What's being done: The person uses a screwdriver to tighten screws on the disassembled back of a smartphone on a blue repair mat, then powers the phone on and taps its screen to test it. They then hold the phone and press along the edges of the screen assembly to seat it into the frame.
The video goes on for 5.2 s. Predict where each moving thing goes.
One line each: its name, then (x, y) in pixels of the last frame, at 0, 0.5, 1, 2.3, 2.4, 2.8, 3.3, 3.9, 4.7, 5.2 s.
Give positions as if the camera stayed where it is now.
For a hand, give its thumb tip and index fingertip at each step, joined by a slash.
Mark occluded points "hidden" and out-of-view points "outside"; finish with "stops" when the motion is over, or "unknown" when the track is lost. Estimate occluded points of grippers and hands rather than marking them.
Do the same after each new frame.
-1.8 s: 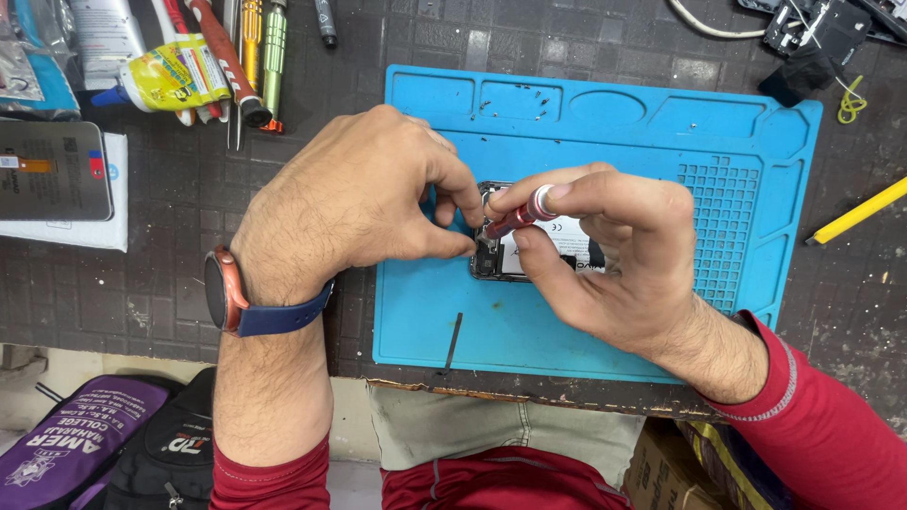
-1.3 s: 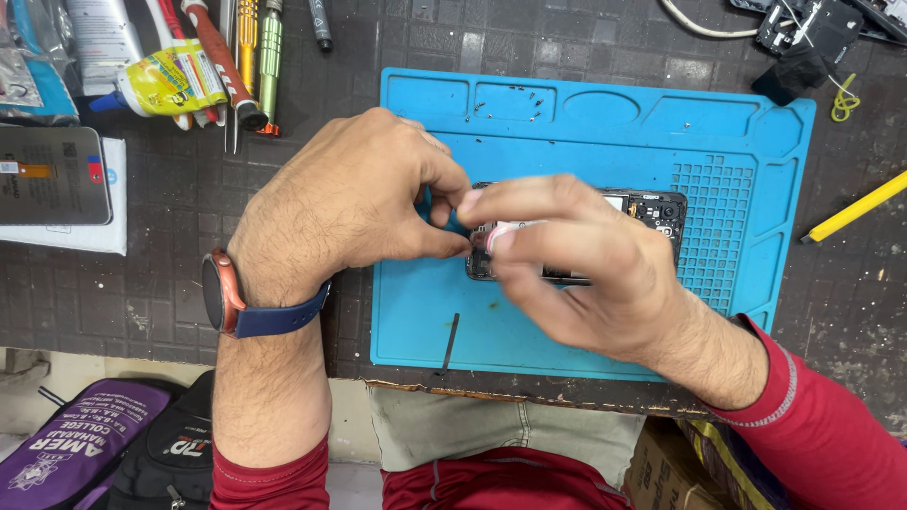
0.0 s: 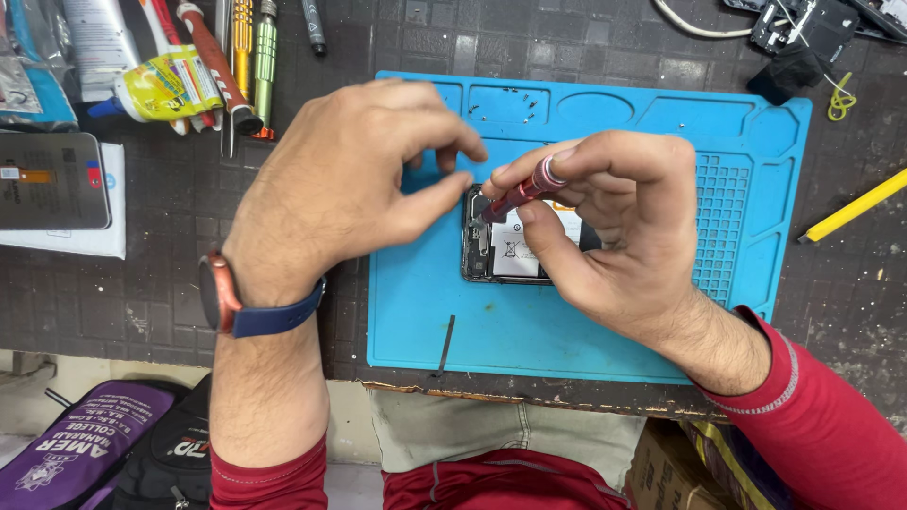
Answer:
smartphone with back cover removed: (564, 234) (568, 237) (572, 237) (556, 241) (554, 252) (582, 167) (552, 169) (568, 188) (543, 188) (521, 177)
pink screwdriver: (522, 191) (607, 164) hidden (830, 123) stops
yellow utility knife: (857, 205) (857, 205) (857, 205) (857, 205) (857, 205) (857, 205) (857, 205) (839, 184) (844, 385) (728, 387)
left hand: (462, 177)/(474, 150) (456, 227)/(458, 212) (453, 229)/(438, 224) (496, 298)/(498, 209) (486, 305)/(488, 231) (287, 90)/(528, 177) (578, 202)/(572, 168) (601, 237)/(585, 167) (605, 278)/(546, 136) (576, 236)/(522, 127)
right hand: (527, 203)/(577, 156) (603, 168)/(681, 113) (870, 111)/outside (602, 287)/(614, 241) (597, 283)/(601, 241) (613, 225)/(659, 221) (789, 228)/(826, 202) (833, 248)/(875, 245) (788, 337)/(738, 311) (671, 371)/(670, 321)

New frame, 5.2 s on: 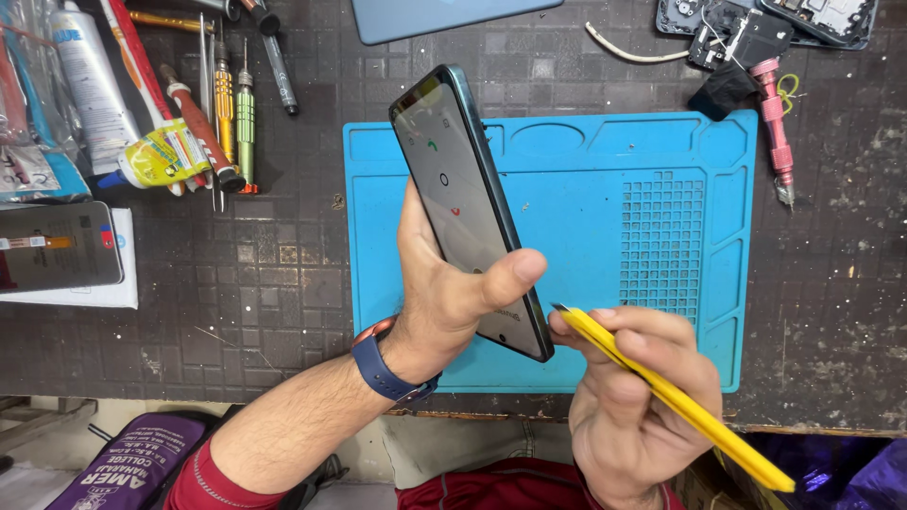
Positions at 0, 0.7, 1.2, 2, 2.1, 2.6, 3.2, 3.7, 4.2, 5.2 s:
smartphone with back cover removed: (472, 213) (465, 210) (467, 205) (463, 205) (463, 202) (456, 188) (454, 161) (463, 173) (475, 187) (479, 186)
yellow utility knife: (675, 398) (663, 392) (667, 391) (656, 401) (646, 409) (557, 392) outside stops
SIM card tray: hidden hidden hidden hidden hidden hidden hidden hidden (541, 251) (564, 260)
left hand: (533, 260)/(486, 158) (519, 239)/(447, 161) (522, 236)/(455, 161) (527, 234)/(447, 169) (528, 233)/(446, 170) (531, 219)/(438, 163) (535, 199)/(427, 131) (533, 202)/(433, 140) (539, 204)/(447, 148) (540, 207)/(449, 137)
right hand: (636, 383)/(635, 333) (636, 377)/(622, 336) (637, 375)/(619, 341) (615, 372)/(618, 339) (601, 366)/(606, 340) (546, 343)/(525, 337) (764, 227)/(784, 223) (548, 273)/(554, 271) (543, 266)/(544, 256) (578, 250)/(575, 259)

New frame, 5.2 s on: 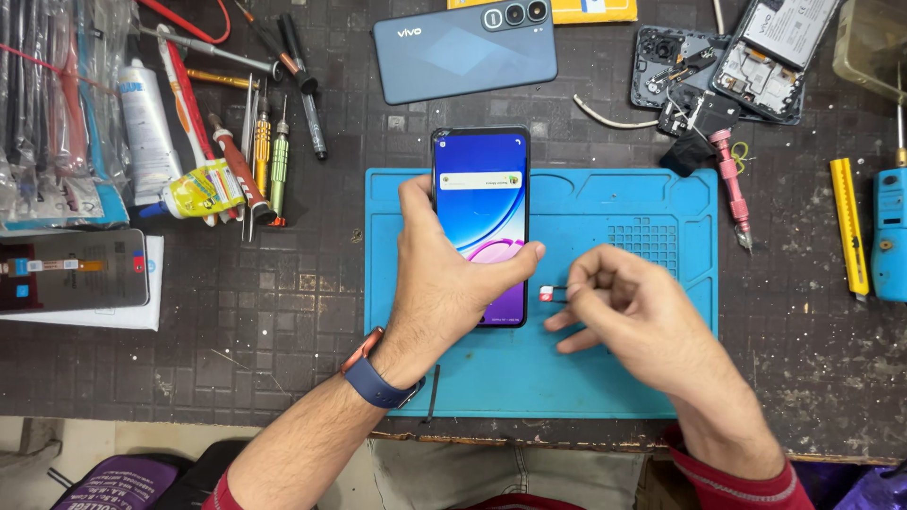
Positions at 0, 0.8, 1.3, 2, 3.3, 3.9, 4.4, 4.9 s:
smartphone with back cover removed: (480, 227) (481, 230) (486, 233) (489, 236) (541, 275) (558, 293) (560, 302) (558, 305)
SIM card tray: (557, 293) (544, 188) stops
left hand: (535, 246)/(454, 184) (530, 240)/(496, 177) (546, 248)/(495, 188) (548, 252)/(493, 190) (570, 302)/(543, 224) (585, 354)/(563, 246) (576, 370)/(553, 271) (570, 374)/(558, 270)
right hand: (569, 287)/(566, 296) (574, 180)/(580, 164) (547, 324)/(540, 309) (548, 329)/(542, 314) (596, 255)/(611, 173) (648, 260)/(644, 236) (668, 284)/(660, 279) (670, 293)/(659, 278)

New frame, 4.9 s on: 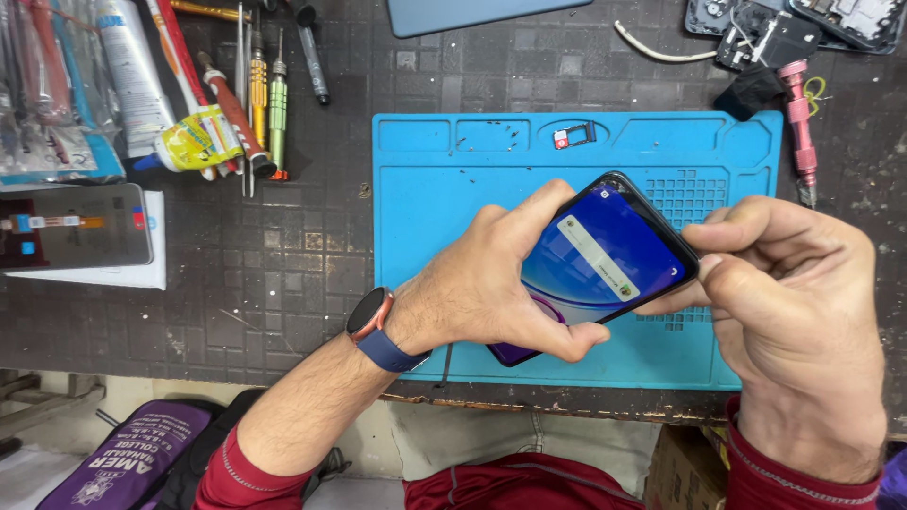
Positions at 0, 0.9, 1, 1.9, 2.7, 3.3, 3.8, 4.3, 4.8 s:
smartphone with back cover removed: (584, 268) (572, 301) (579, 322) (596, 354) (605, 356) (609, 361) (609, 367) (554, 256) (563, 224)
left hand: (595, 341)/(585, 229) (576, 380)/(585, 266) (575, 385)/(588, 284) (563, 309)/(578, 305) (583, 293)/(575, 304) (592, 294)/(580, 310) (591, 310)/(581, 312) (586, 275)/(580, 274) (520, 226)/(511, 135)
right hand: (710, 256)/(700, 239) (687, 324)/(666, 240) (696, 357)/(667, 224) (670, 370)/(652, 332) (667, 368)/(664, 352) (665, 378)/(663, 358) (659, 378)/(661, 357) (650, 376)/(642, 330) (625, 328)/(634, 297)

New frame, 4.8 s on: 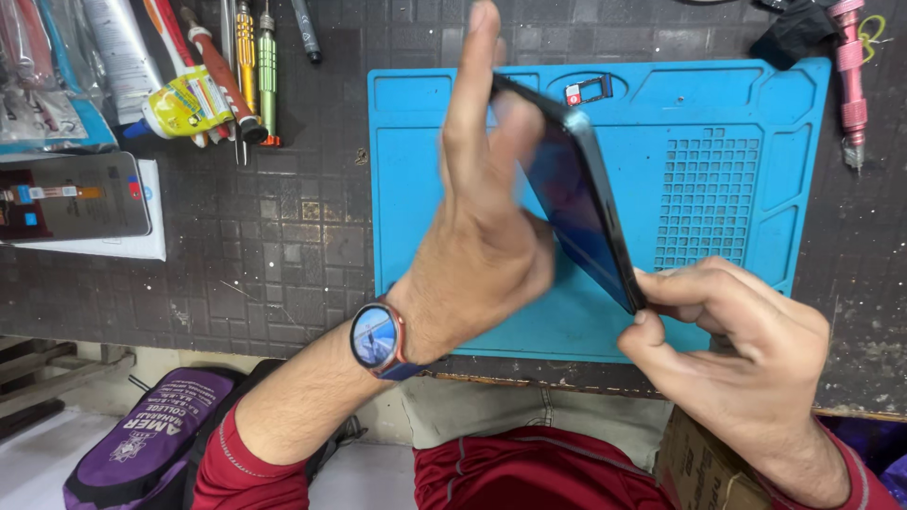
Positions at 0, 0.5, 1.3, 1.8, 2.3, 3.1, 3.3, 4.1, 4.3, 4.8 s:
smartphone with back cover removed: (574, 191) (528, 184) (527, 182) (519, 196) (516, 191) (522, 191) (497, 184) (502, 196) stops
left hand: (529, 193)/(513, 87) (606, 242)/(534, 117) (595, 252)/(521, 83) (570, 252)/(532, 93) (577, 249)/(514, 86) (580, 248)/(498, 79) (565, 235)/(517, 70) (509, 221)/(580, 107) (520, 223)/(573, 105) (521, 241)/(572, 96)
right hand: (640, 303)/(650, 270) (611, 310)/(613, 261) (602, 304)/(597, 256) (590, 315)/(589, 270) (589, 312)/(591, 273) (605, 299)/(601, 267) (591, 292)/(585, 262) (582, 308)/(586, 275) (586, 303)/(581, 263) (570, 306)/(580, 276)

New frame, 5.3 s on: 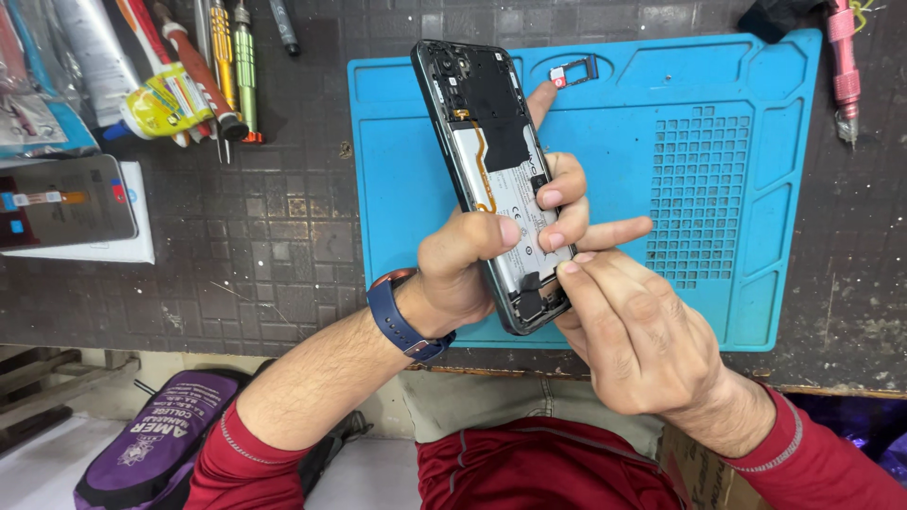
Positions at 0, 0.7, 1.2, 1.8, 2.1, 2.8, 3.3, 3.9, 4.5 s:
smartphone with back cover removed: (495, 187) (492, 191) (520, 172) (524, 171) (565, 170) (579, 170) (582, 170) (610, 171) (626, 176)
left hand: (515, 227)/(556, 72) (496, 245)/(575, 94) (601, 219)/(529, 132) (609, 236)/(521, 100) (627, 272)/(526, 91) (585, 276)/(502, 94) (574, 265)/(504, 97) (595, 290)/(513, 100) (610, 306)/(531, 102)
right hand: (567, 279)/(576, 256) (580, 304)/(620, 289) (581, 308)/(593, 260) (583, 303)/(596, 256) (597, 297)/(613, 259) (601, 283)/(622, 260) (608, 283)/(620, 232) (620, 275)/(627, 252) (649, 268)/(658, 270)

